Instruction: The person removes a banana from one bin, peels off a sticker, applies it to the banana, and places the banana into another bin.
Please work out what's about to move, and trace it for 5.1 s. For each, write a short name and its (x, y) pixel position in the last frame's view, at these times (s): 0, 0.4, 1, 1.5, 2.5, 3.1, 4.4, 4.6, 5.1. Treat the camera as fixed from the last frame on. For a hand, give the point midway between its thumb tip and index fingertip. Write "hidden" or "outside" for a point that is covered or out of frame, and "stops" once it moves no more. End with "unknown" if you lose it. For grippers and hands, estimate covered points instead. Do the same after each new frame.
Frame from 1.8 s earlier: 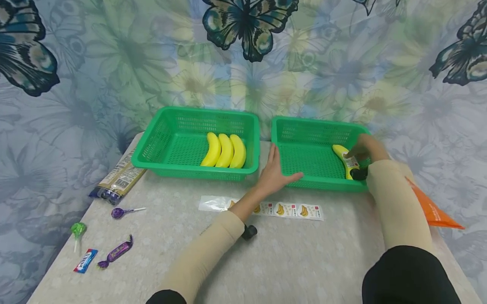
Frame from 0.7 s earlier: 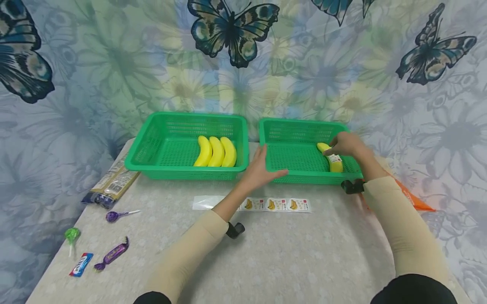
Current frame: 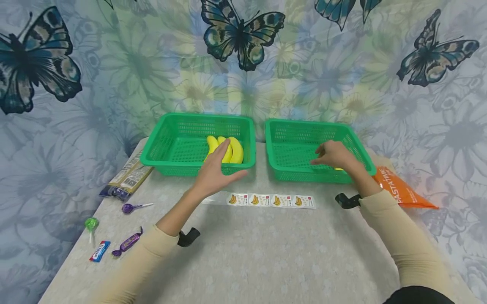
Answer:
left hand: (232, 154) (199, 153) (151, 150) stops
right hand: (307, 159) (300, 161) (291, 167) (283, 171) (246, 156) (222, 135) (207, 133) (206, 137) (207, 147)

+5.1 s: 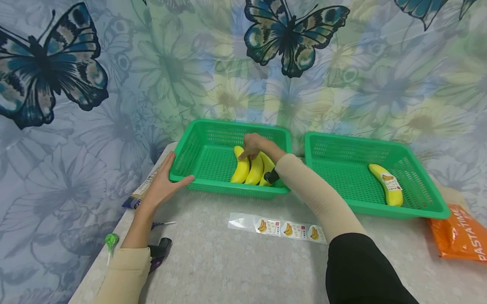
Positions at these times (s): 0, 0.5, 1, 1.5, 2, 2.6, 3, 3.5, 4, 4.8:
yellow banana: (243, 165) (241, 166) (241, 166) (246, 161) (253, 159) (270, 164) (287, 174) (310, 210) (312, 264) (314, 293)
right hand: (236, 158) (232, 158) (232, 156) (237, 151) (244, 147) (261, 149) (276, 159) (295, 193) (295, 238) (297, 267)

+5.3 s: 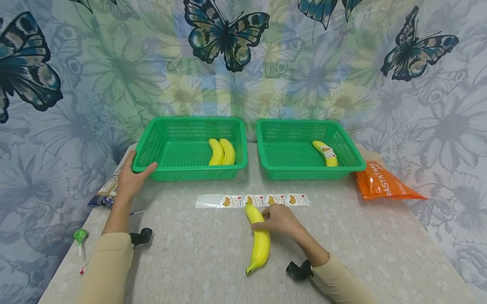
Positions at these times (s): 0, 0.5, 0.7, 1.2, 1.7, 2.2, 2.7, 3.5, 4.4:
left hand: (140, 155) (133, 157) (138, 158) (204, 184) (219, 196) (218, 205) stops
right hand: (251, 227) (251, 226) (251, 226) (251, 226) (251, 225) (251, 227) (253, 228) (247, 212) (218, 199)

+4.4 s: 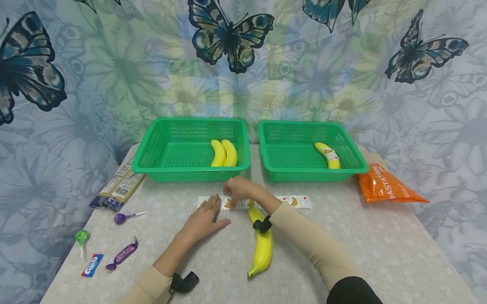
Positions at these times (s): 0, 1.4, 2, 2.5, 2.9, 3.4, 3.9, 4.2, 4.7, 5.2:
white sticker with banana picture: (231, 203) (233, 203) (234, 202) (235, 201) (239, 199) (243, 197) (252, 197) (258, 198) (265, 208) (264, 221)
right hand: (221, 201) (223, 204) (222, 199) (226, 197) (232, 192) (237, 189) (248, 189) (254, 190) (263, 200) (263, 213)

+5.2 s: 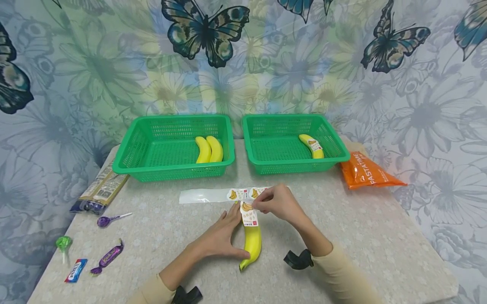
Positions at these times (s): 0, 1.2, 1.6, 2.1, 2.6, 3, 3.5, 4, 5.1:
white sticker with banana picture: (249, 214) (251, 224) stops
left hand: (240, 229) (239, 218) (241, 214) (243, 215) unknown
right hand: (248, 206) (248, 217) (247, 217) (246, 217) (248, 216) (248, 219) (247, 219) (247, 219) (249, 225)

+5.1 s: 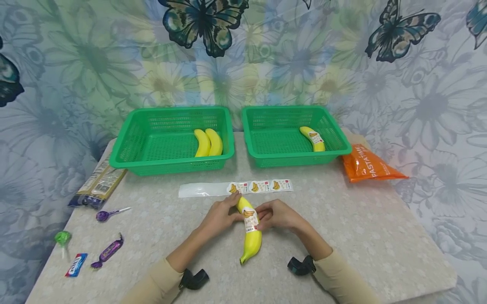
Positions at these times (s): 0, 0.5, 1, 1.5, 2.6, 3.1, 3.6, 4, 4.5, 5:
yellow banana: (253, 227) (253, 228) (253, 228) (253, 227) (252, 226) (253, 228) (253, 228) (254, 228) (258, 224) (281, 205)
white sticker with banana picture: (251, 220) (251, 220) (251, 219) (251, 219) (250, 218) (250, 219) (250, 218) (251, 219) (256, 216) (277, 197)
left hand: (237, 204) (237, 204) (237, 204) (237, 204) (249, 158) (255, 144) stops
right hand: (249, 220) (248, 219) (244, 212) (243, 215) (245, 216) (245, 216) (245, 216) (243, 217) (250, 218) (273, 198)

